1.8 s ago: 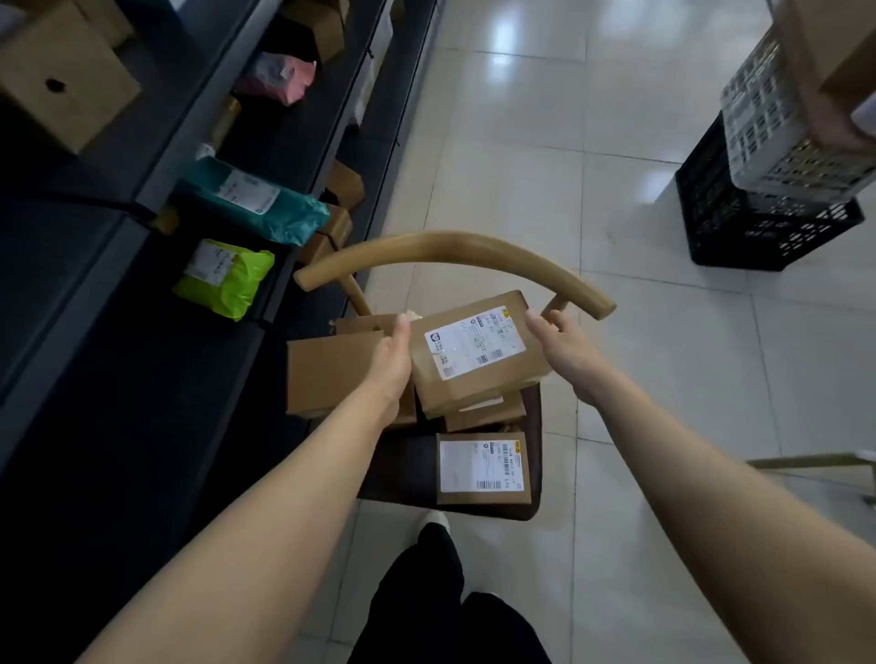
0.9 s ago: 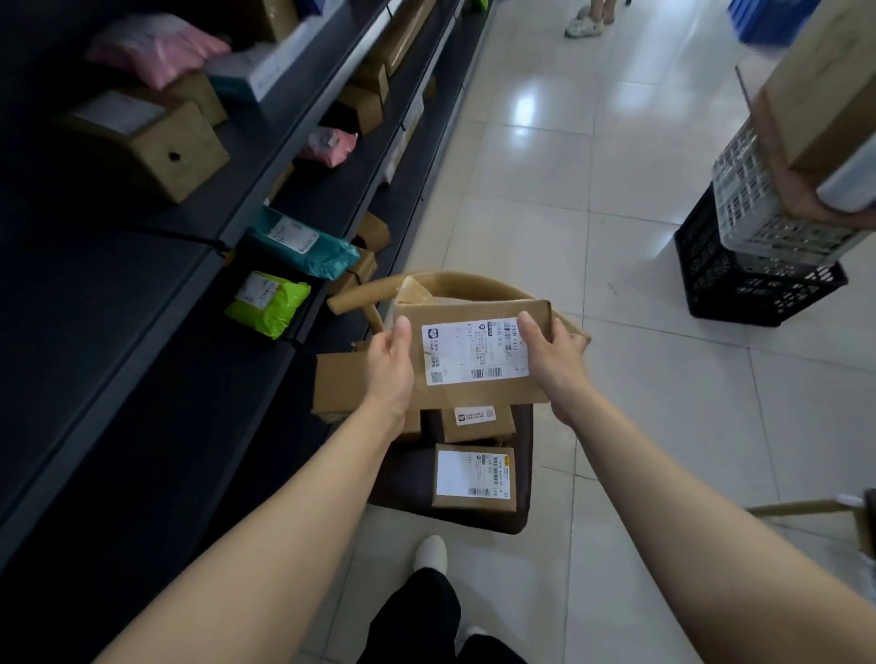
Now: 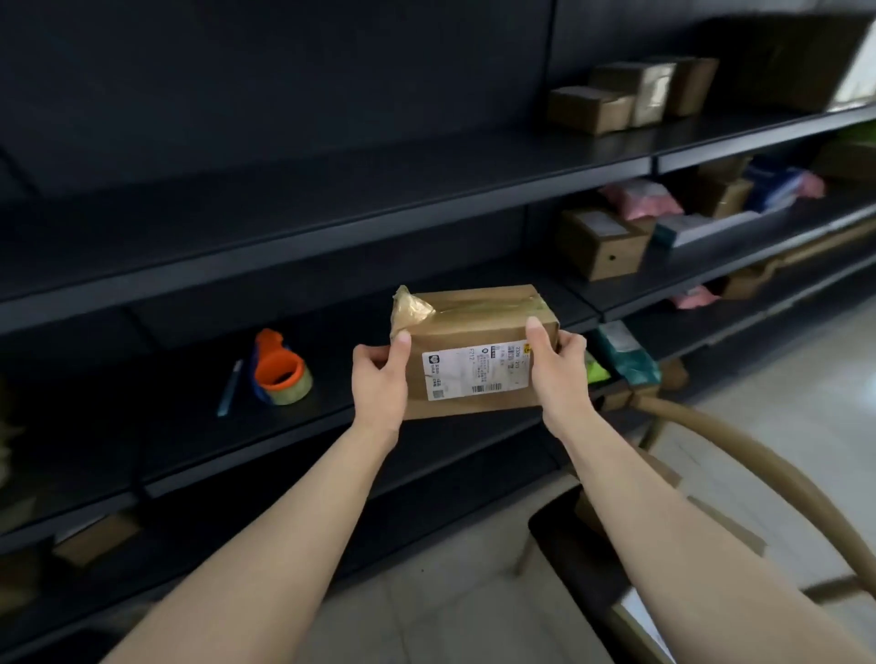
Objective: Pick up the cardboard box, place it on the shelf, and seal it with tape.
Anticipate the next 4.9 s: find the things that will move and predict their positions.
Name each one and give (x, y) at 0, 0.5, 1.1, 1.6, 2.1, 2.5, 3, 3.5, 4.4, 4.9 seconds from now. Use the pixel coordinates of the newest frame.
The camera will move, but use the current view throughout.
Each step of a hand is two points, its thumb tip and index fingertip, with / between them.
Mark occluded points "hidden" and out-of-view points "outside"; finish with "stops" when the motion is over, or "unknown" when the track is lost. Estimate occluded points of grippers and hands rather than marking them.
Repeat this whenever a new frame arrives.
cardboard box with white label: (474, 350) (355, 334) (373, 318) (383, 307) (365, 309) (354, 315) (347, 315) (344, 314) (343, 316) (313, 306)
left hand: (403, 330)/(396, 349) (311, 333)/(307, 353) (350, 346)/(331, 347) (350, 340)/(318, 327) (333, 317)/(340, 325) (357, 334)/(340, 333) (370, 333)/(344, 333) (362, 331)/(353, 311) (374, 335)/(355, 312) (240, 333)/(249, 318)
right hand: (531, 319)/(546, 334) (412, 315)/(432, 325) (407, 308)/(436, 308) (365, 324)/(423, 315) (367, 328)/(397, 321) (382, 321)/(392, 315) (378, 324)/(382, 304) (381, 316)/(379, 306) (378, 332)/(396, 311) (260, 369)/(274, 367)

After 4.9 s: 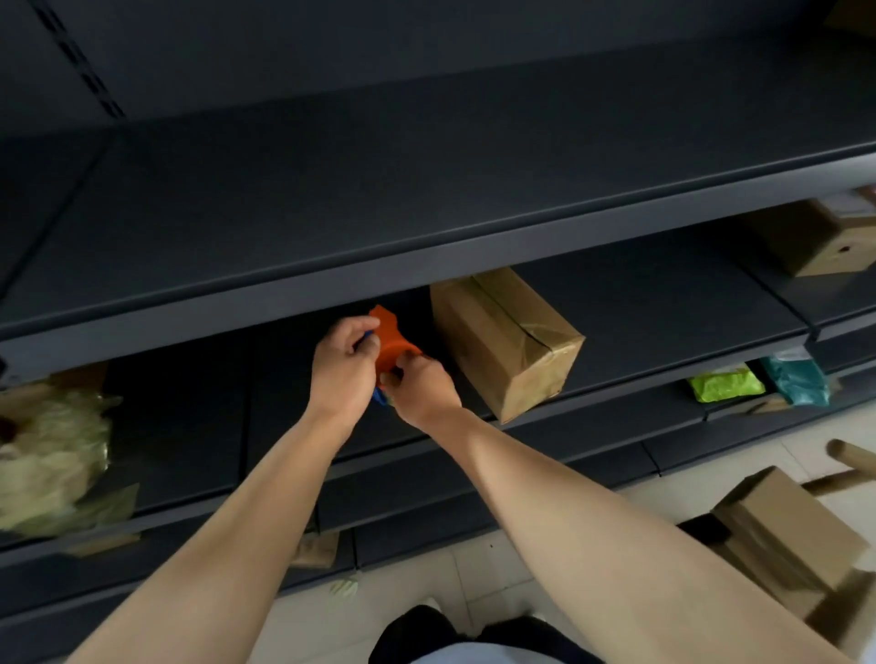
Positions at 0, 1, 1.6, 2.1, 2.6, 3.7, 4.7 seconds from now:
cardboard box with white label: (504, 342) (504, 342) (520, 344) (525, 337) (527, 340) (520, 333) (513, 330)
blue and orange tape dispenser: (389, 350) (455, 367) (624, 370) (632, 410) (617, 423) (625, 457) (642, 419)
left hand: (371, 336)/(381, 315) (397, 315)/(407, 323) (519, 273)/(527, 287) (526, 286)/(510, 289) (529, 308)/(509, 302) (575, 347)/(542, 312) (558, 365)/(548, 307)
right hand: (385, 374)/(396, 368) (482, 401)/(476, 398) (645, 357)/(670, 398) (651, 387)/(675, 429) (631, 402)/(652, 438) (642, 442)/(654, 481) (664, 400)/(686, 445)

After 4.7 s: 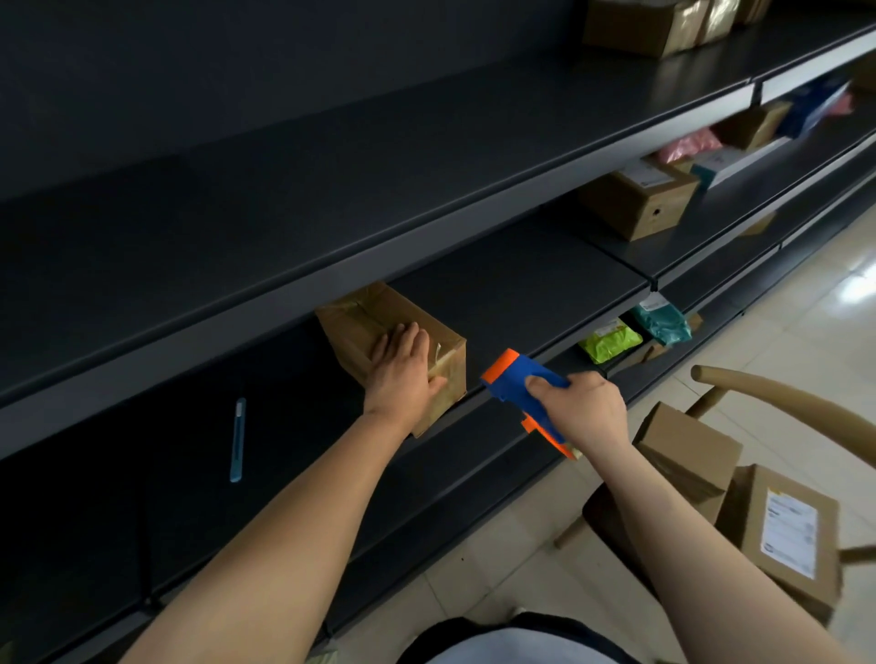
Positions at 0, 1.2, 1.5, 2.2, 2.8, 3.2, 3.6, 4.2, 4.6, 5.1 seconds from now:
cardboard box with white label: (391, 349) (449, 361) (429, 357) (416, 341) (411, 333) (387, 333) (387, 333) (387, 333) (387, 333) (410, 334)
blue and orange tape dispenser: (528, 397) (526, 376) (516, 375) (503, 373) (518, 378) (525, 375) (522, 375) (524, 387) (562, 403) (544, 410)
left hand: (444, 370)/(423, 319) (432, 367)/(423, 350) (416, 367)/(354, 337) (428, 367)/(404, 355) (444, 344)/(427, 349) (448, 308)/(461, 349) (471, 332)/(475, 341) (436, 337)/(442, 332) (409, 287)/(410, 302) (421, 319)/(410, 316)
right hand: (535, 375)/(560, 409) (547, 341)/(541, 380) (533, 340)/(529, 377) (518, 335)/(516, 372) (534, 348)/(527, 378) (543, 346)/(531, 375) (545, 347)/(531, 376) (540, 364)/(556, 402) (571, 378)/(590, 413) (546, 381)/(569, 418)

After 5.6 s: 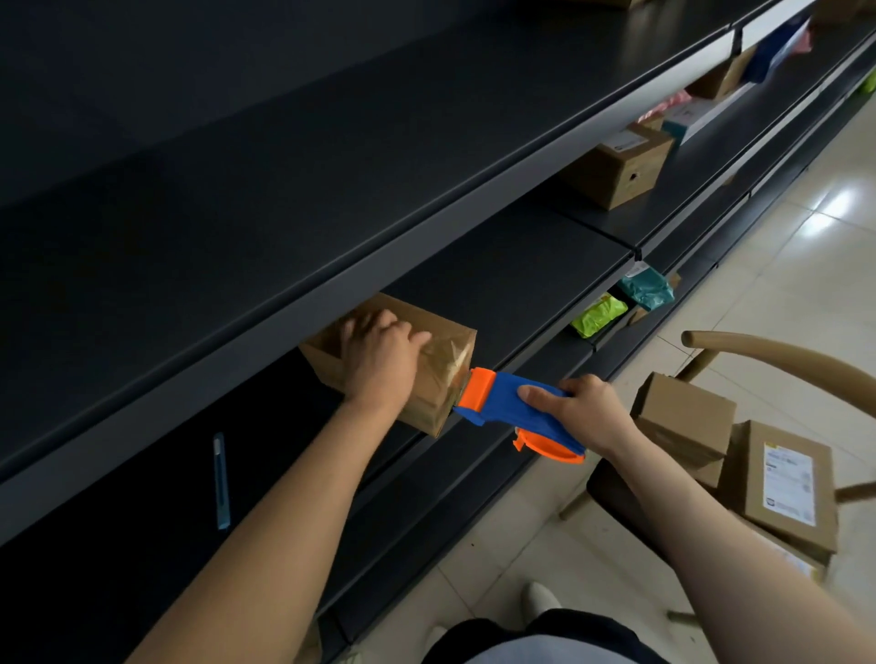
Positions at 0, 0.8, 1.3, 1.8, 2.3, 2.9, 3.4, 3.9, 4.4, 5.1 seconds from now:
cardboard box with white label: (400, 359) (398, 349) (468, 376) (437, 369) (425, 348) (425, 336) (455, 341) (396, 394) (385, 398) (427, 363)
blue and orange tape dispenser: (523, 411) (497, 411) (522, 392) (500, 354) (542, 385) (477, 371) (495, 377) (411, 366) (369, 379) (604, 343)
left hand: (424, 326)/(405, 320) (452, 347)/(403, 322) (436, 314)/(419, 350) (416, 284)/(384, 300) (374, 281)/(368, 278) (430, 308)/(368, 269) (442, 318)/(373, 285) (326, 332)/(292, 333) (301, 361)/(317, 381) (333, 339)/(341, 365)
right hand: (520, 382)/(549, 413) (505, 387)/(522, 416) (532, 364)/(548, 401) (498, 304)/(546, 345) (541, 346)/(566, 379) (484, 336)/(505, 375) (506, 346)/(530, 386) (400, 327)/(450, 350) (343, 335)/(387, 337) (577, 319)/(608, 335)

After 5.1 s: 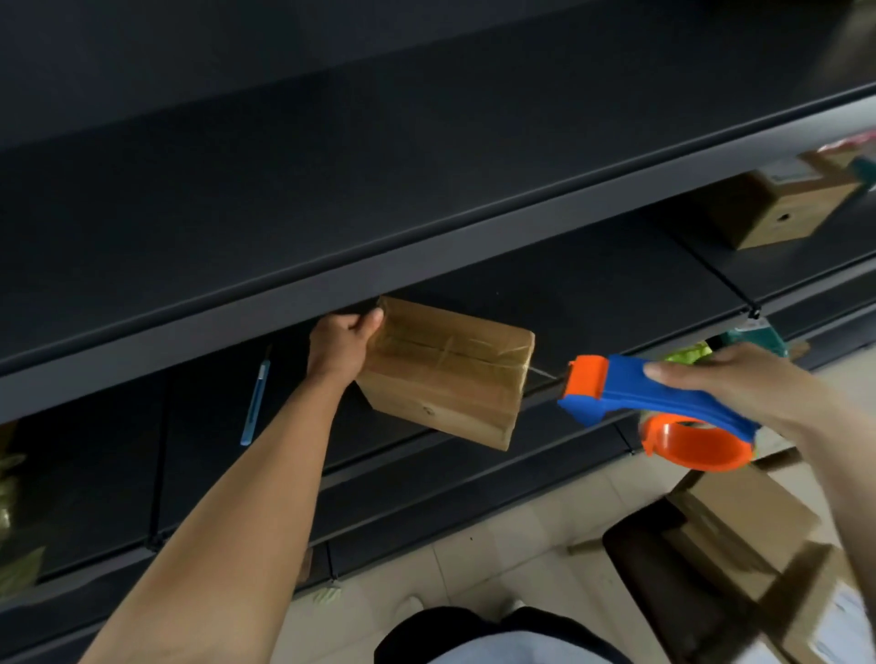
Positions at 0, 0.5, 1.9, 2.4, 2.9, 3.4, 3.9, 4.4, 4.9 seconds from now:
cardboard box with white label: (445, 370) (453, 365) (444, 364) (444, 352) (450, 350) (462, 358) (441, 389) (431, 376) (445, 372)
blue and orange tape dispenser: (660, 408) (597, 408) (528, 342) (670, 406) (565, 400) (567, 391) (473, 364) (509, 362) (640, 404)
left hand: (379, 309)/(380, 337) (433, 326)/(395, 320) (428, 271)/(399, 290) (400, 272)/(379, 262) (434, 280)/(407, 268) (461, 317)/(410, 293) (401, 321)/(388, 351) (391, 321)/(383, 349) (392, 320)/(377, 345)
right hand: (636, 371)/(669, 399) (583, 372)/(608, 391) (519, 280)/(559, 317) (635, 354)/(672, 392) (553, 357)/(594, 394) (561, 344)/(606, 386) (446, 320)/(491, 332) (486, 321)/(539, 339) (628, 371)/(646, 395)

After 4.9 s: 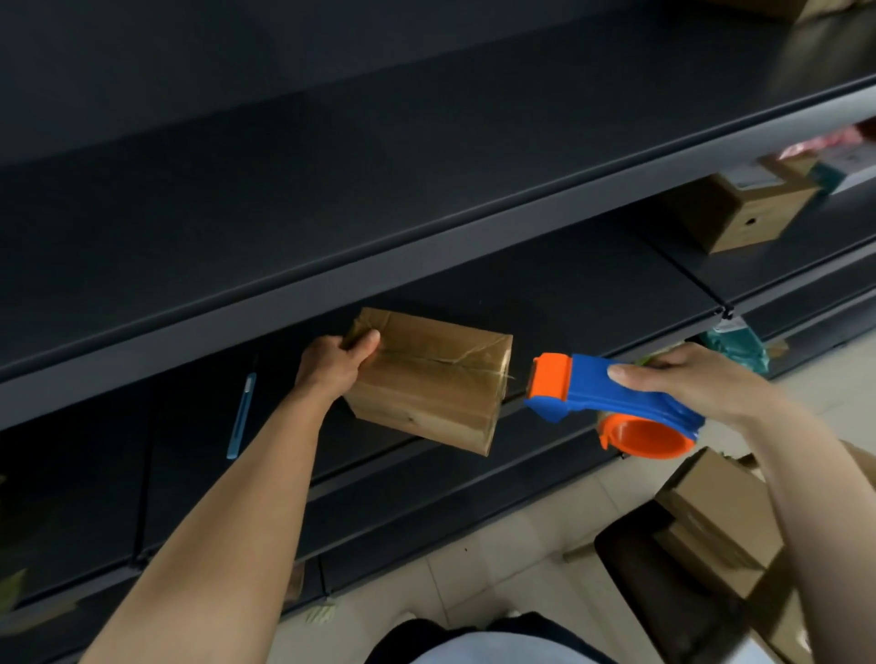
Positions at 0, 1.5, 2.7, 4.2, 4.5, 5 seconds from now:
cardboard box with white label: (430, 379) (430, 372) (432, 372) (408, 401) (386, 411) (317, 513)
blue and orange tape dispenser: (613, 401) (551, 330) (552, 343) stops
left hand: (376, 329)/(362, 354) (375, 326)/(355, 349) (437, 340)/(342, 324) (450, 426)/(385, 374) (418, 446)/(340, 390) (303, 597)/(253, 519)
right hand: (602, 371)/(621, 394) (535, 338)/(550, 348) (442, 339)/(498, 338) (473, 419)/(492, 386) (429, 453)/(436, 413) (360, 560)/(381, 503)

